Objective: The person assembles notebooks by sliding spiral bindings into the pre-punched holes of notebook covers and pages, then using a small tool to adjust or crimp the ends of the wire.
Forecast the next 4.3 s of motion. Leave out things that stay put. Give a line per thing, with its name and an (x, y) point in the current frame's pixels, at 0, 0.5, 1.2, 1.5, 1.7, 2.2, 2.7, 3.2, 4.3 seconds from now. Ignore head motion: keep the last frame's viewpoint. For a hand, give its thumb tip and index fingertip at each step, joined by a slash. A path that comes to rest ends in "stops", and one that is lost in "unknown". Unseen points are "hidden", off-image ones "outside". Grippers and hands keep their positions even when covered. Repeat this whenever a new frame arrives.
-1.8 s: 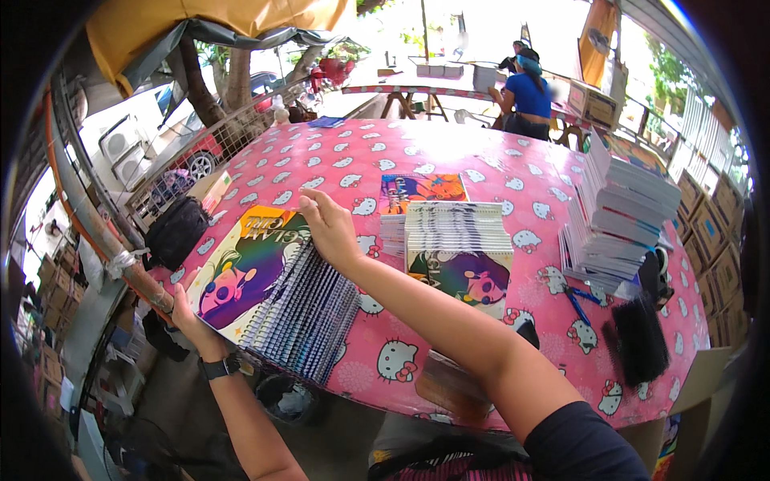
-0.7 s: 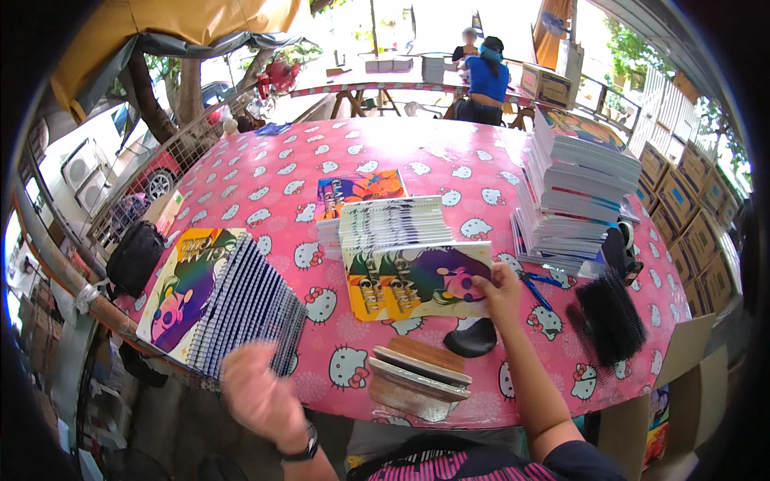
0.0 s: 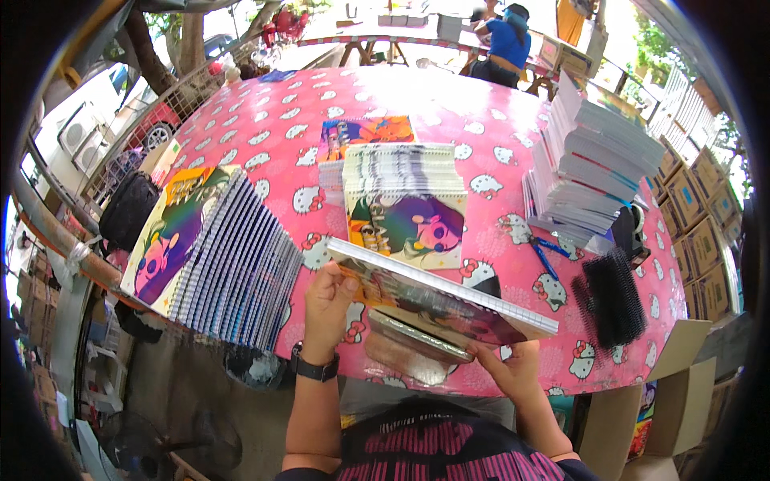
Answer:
Glam Girl notebook: (436, 295) (427, 326) (377, 313) (395, 319) (391, 312) (398, 316) (388, 312) (385, 304) (387, 299)
black spiral coil: hidden hidden hidden (573, 295) (573, 294) (581, 298) (550, 305) (501, 334) (494, 338)
left hand: (351, 278)/(354, 267) (348, 291)/(352, 280) (319, 278)/(320, 266) (329, 276)/(330, 263) (334, 274)/(336, 266) (339, 275)/(347, 271) (321, 275)/(316, 257) (464, 337)/(463, 306) (448, 326)/(447, 320)
right hand: (470, 350)/(478, 323) (450, 353)/(460, 334) (545, 290)/(552, 280) (571, 308)/(582, 299) (573, 307)/(579, 297) (590, 301)/(594, 287) (551, 308)/(544, 285) (487, 341)/(483, 321) (480, 338)/(480, 329)

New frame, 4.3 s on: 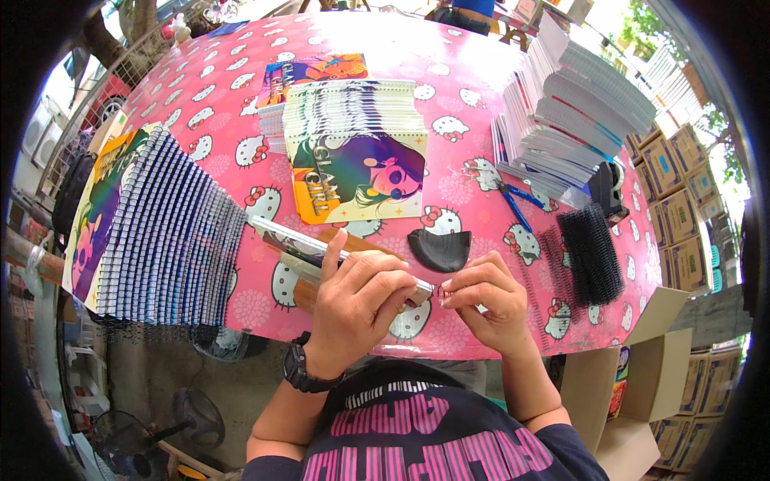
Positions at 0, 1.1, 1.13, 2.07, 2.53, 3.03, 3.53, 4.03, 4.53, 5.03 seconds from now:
black spiral coil: (463, 301) (461, 324) (455, 323) (457, 311) (464, 299) (465, 303) (466, 306) (468, 322) (457, 321) (457, 309)
black rubber pad: (439, 249) (426, 257) (426, 258) (427, 278) (464, 253) (432, 323) (472, 262) (471, 259) (469, 264) (429, 265)
left hand: (408, 288)/(406, 281) (424, 306)/(414, 296) (423, 306)/(411, 297) (387, 294)/(373, 266) (390, 281)/(381, 258) (390, 284)/(396, 254) (414, 298)/(415, 281) (419, 298)/(411, 286) (411, 303)/(400, 286) (381, 285)/(369, 257)
right hand: (447, 300)/(446, 290) (424, 273)/(439, 236) (420, 278)/(437, 238) (470, 295)/(428, 282) (451, 300)/(459, 239) (439, 356)/(418, 323) (465, 281)/(475, 243) (462, 280)/(471, 247) (489, 279)/(449, 257) (433, 291)/(417, 267)

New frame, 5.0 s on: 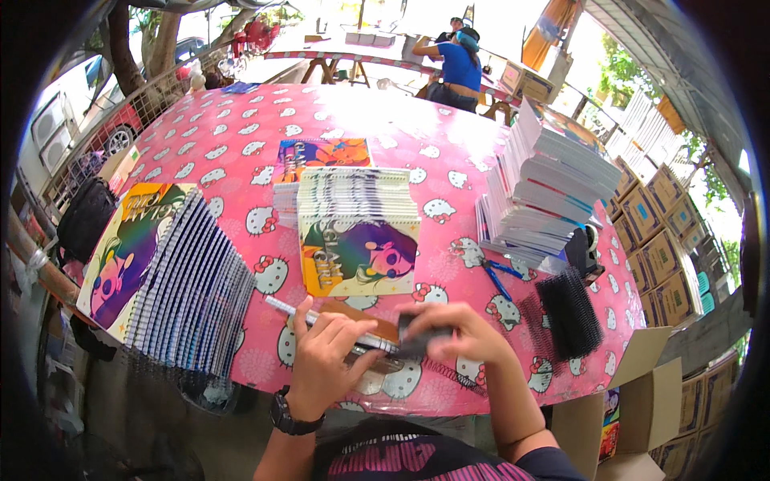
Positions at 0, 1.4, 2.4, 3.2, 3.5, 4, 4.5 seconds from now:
Glam Girl notebook: (331, 326) (368, 344) (371, 341) (423, 370) (415, 375) (196, 399) (135, 259)
black spiral coil: (445, 370) (417, 359) (385, 336) (439, 366) (423, 350) (264, 316) (165, 279)
black rubber pad: (421, 335) (386, 317) (377, 300) (451, 308) stops
left hand: (380, 352)/(371, 329) (313, 323)/(296, 296) (308, 318)/(310, 305) (421, 366)/(420, 352) (414, 355)/(406, 337) (218, 356)/(131, 234) (83, 281)/(80, 273)
right hand: (425, 356)/(411, 337) (387, 328)/(380, 318) (373, 314)/(371, 285) (420, 375)/(436, 344) (423, 358)/(429, 330) (176, 342)/(101, 277) (175, 195)/(177, 182)

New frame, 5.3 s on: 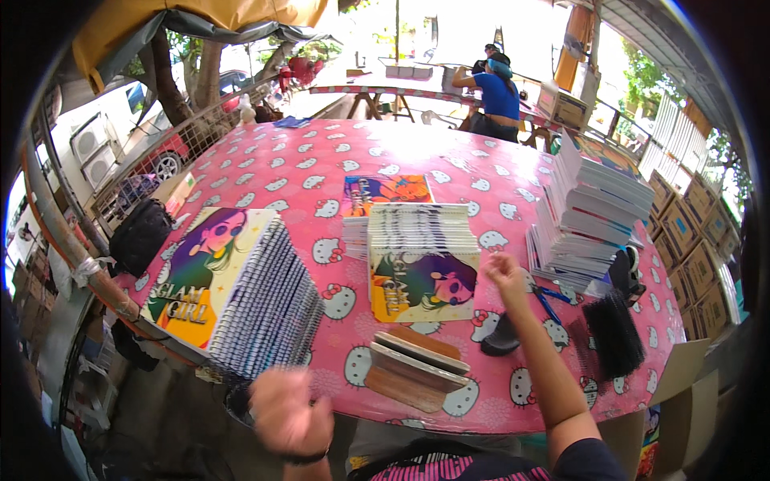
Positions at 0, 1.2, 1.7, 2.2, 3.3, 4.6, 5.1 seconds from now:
Glam Girl notebook: (423, 285) (439, 344) (432, 349) (391, 361) (414, 348) (408, 346) (407, 347)
black rubber pad: (500, 337) (500, 337) (500, 337) (500, 337) (500, 337) (501, 348) (491, 349)
left hand: (320, 412)/(290, 387) (371, 352)/(364, 339) (370, 353)/(359, 330) (344, 329)/(343, 317) (475, 368)/(481, 357) (490, 368)/(491, 357) (465, 370)/(461, 329)
right hand: (483, 267)/(488, 258) (496, 352)/(501, 331) (478, 373)/(481, 346) (498, 353)/(503, 331) (509, 368)/(504, 358) (530, 343)/(491, 341) (518, 360)/(487, 353)

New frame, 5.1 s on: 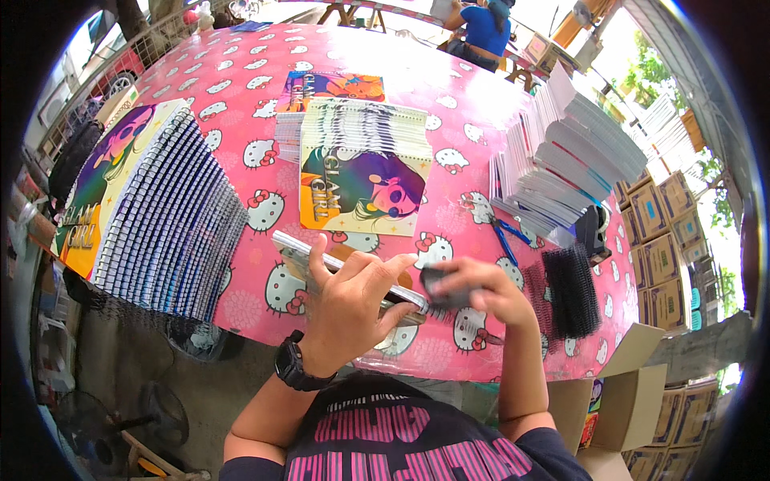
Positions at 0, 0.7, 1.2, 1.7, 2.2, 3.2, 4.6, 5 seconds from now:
Glam Girl notebook: (343, 269) (353, 275) (355, 282) (362, 283) (363, 284) (400, 302) (95, 147) (117, 185)
black spiral coil: (469, 329) (430, 298) (442, 308) (420, 299) (389, 289) (399, 301) (347, 160) (164, 193)
black rubber pad: (445, 286) (419, 255) (412, 251) (394, 248) (357, 248) (468, 273) stops
left hand: (411, 308)/(411, 256) (385, 297)/(380, 238) (335, 272)/(286, 221) (309, 253)/(302, 226) (303, 247)/(301, 224) (384, 302)/(375, 284) (165, 313)/(143, 280) (62, 234)/(57, 219)
right hand: (478, 308)/(440, 289) (433, 273)/(421, 263) (420, 264)/(403, 251) (410, 265)/(385, 252) (396, 255)/(356, 247) (435, 315)/(442, 272) unknown

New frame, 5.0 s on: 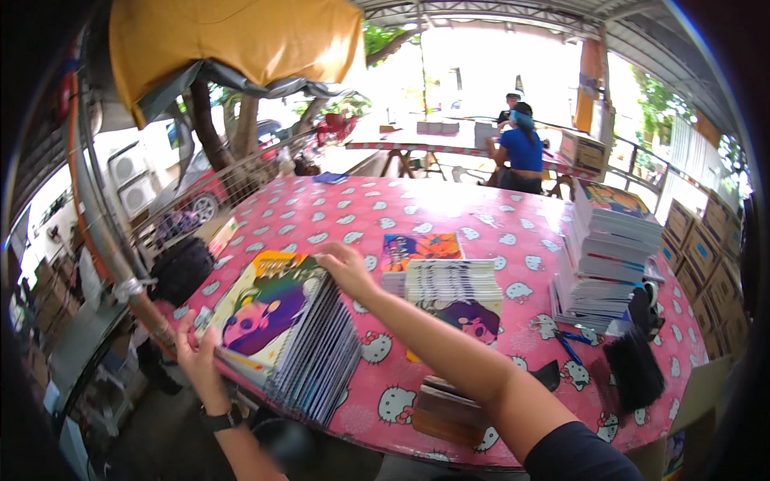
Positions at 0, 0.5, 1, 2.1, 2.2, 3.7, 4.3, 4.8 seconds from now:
Glam Girl notebook: (463, 322) (463, 322) (463, 322) (468, 369) (470, 369) (450, 391) (455, 387) (447, 388)
black spiral coil: (301, 325) (283, 331) (299, 321) hidden hidden hidden hidden hidden
black spiral coil: hidden hidden hidden hidden hidden (612, 362) (534, 407) (535, 415)
left hand: (199, 327)/(193, 314) (178, 325)/(198, 311) (173, 460)/(155, 420) (416, 370)/(410, 352) (417, 370)/(413, 351) (510, 419)/(494, 392) (501, 408)/(508, 390) (511, 410)/(510, 402)
right hand: (318, 257)/(317, 251) (312, 260)/(307, 254) (506, 298)/(514, 291) (506, 410)/(514, 396) (507, 410)/(515, 396) (613, 364)/(617, 344) (529, 410)/(522, 400) (527, 390)/(548, 363)

